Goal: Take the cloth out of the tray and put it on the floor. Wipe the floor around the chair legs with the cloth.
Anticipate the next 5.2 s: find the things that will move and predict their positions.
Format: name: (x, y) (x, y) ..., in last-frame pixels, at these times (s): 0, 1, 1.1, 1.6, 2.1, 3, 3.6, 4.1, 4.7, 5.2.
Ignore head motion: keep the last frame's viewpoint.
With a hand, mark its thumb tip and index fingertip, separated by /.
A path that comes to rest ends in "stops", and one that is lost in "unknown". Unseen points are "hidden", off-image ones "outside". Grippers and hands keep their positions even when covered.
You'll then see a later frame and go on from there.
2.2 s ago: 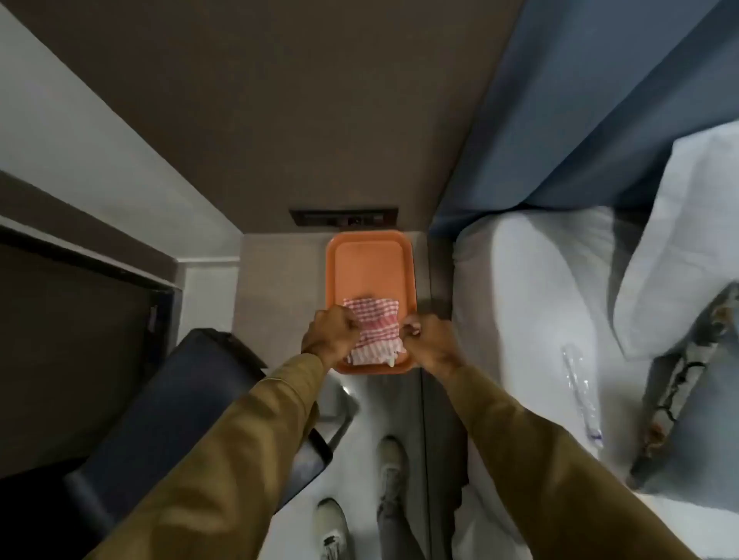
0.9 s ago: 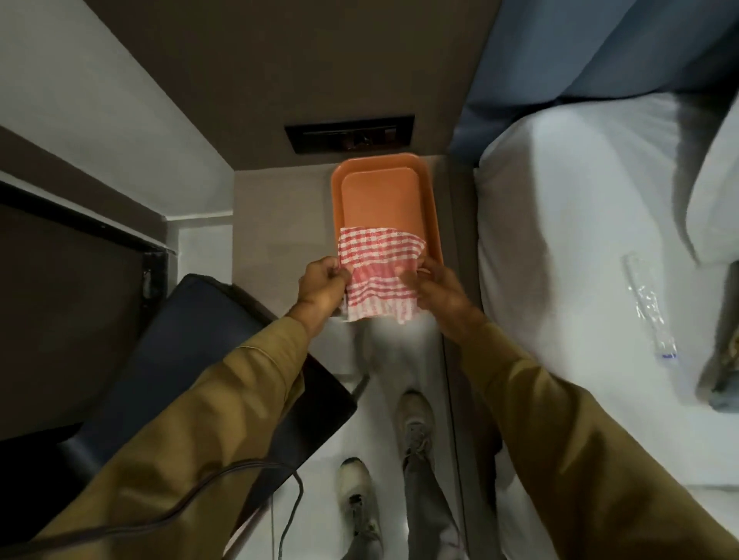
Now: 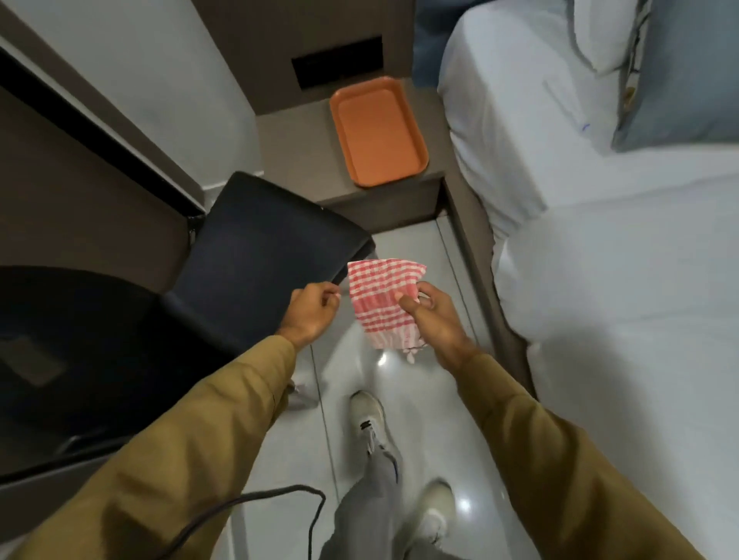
red and white checkered cloth: (386, 304) (341, 406) (336, 408) (291, 396) (291, 393) (298, 395) (297, 393) (306, 399) (306, 397) (301, 395)
left hand: (336, 297)/(340, 295) (326, 327)/(334, 293) (327, 330)/(334, 295) (323, 328)/(329, 295) (327, 325)/(328, 292) (327, 324)/(330, 294) (328, 326)/(335, 298) (327, 325)/(334, 297) (326, 323)/(330, 292) (325, 321)/(325, 289)
right hand: (400, 292)/(398, 287) (336, 417)/(331, 413) (330, 417)/(325, 414) (292, 399)/(285, 398) (300, 395)/(296, 395) (306, 398)/(302, 397) (291, 404)/(293, 394) (307, 407)/(304, 408) (309, 397)/(305, 399) (302, 397)/(296, 394)

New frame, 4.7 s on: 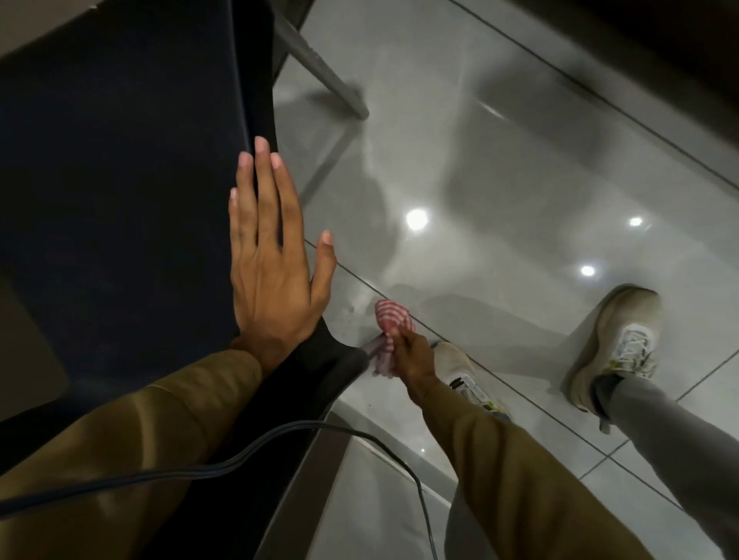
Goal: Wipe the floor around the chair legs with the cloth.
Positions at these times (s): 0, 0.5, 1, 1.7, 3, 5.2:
red and white checkered cloth: (390, 331) (383, 340) (382, 342) (390, 334) (342, 7) (297, 15)
left hand: (315, 223)/(264, 158) (309, 221)/(249, 162) (307, 223)/(248, 164) (307, 228)/(251, 165) outside outside
right hand: (394, 331)/(390, 334) (385, 344)/(376, 344) (386, 349)/(374, 351) (390, 335)/(385, 336) (351, 12)/(340, 12) (302, 59)/(282, 48)

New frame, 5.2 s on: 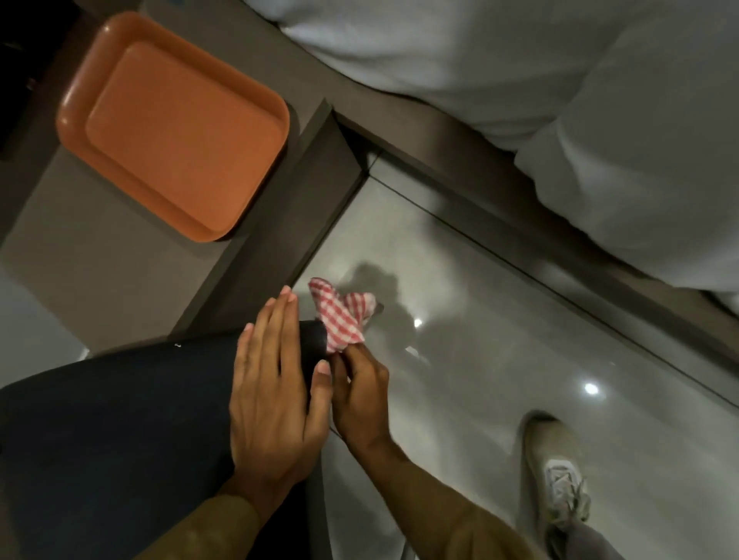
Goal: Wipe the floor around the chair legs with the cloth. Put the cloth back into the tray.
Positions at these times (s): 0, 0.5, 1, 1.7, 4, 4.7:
red and white checkered cloth: (341, 316) (364, 311) (340, 316) (339, 319) (343, 312) (271, 265)
left hand: (313, 358)/(286, 298) (314, 360)/(291, 299) (315, 356)/(292, 299) (304, 354)/(288, 297) (312, 350)/(284, 293) (192, 271)/(219, 273)
right hand: (343, 350)/(326, 345) (370, 324)/(365, 322) (348, 347)/(336, 342) (354, 345)/(331, 330) (355, 339)/(335, 336) (253, 206)/(275, 221)

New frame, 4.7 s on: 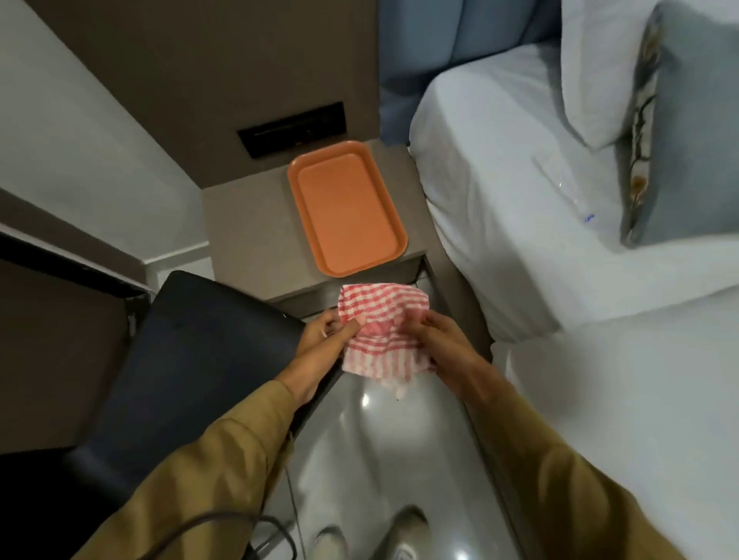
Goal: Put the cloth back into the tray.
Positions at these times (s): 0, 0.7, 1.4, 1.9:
red and white checkered cloth: (383, 330) (364, 241) (352, 221) (353, 227)
left hand: (361, 316)/(362, 319) (337, 235)/(342, 247) (340, 231)/(321, 222) (350, 252)/(334, 234)
right hand: (396, 314)/(390, 315) (386, 226)/(381, 228) (360, 217)/(374, 192) (359, 236)/(374, 219)

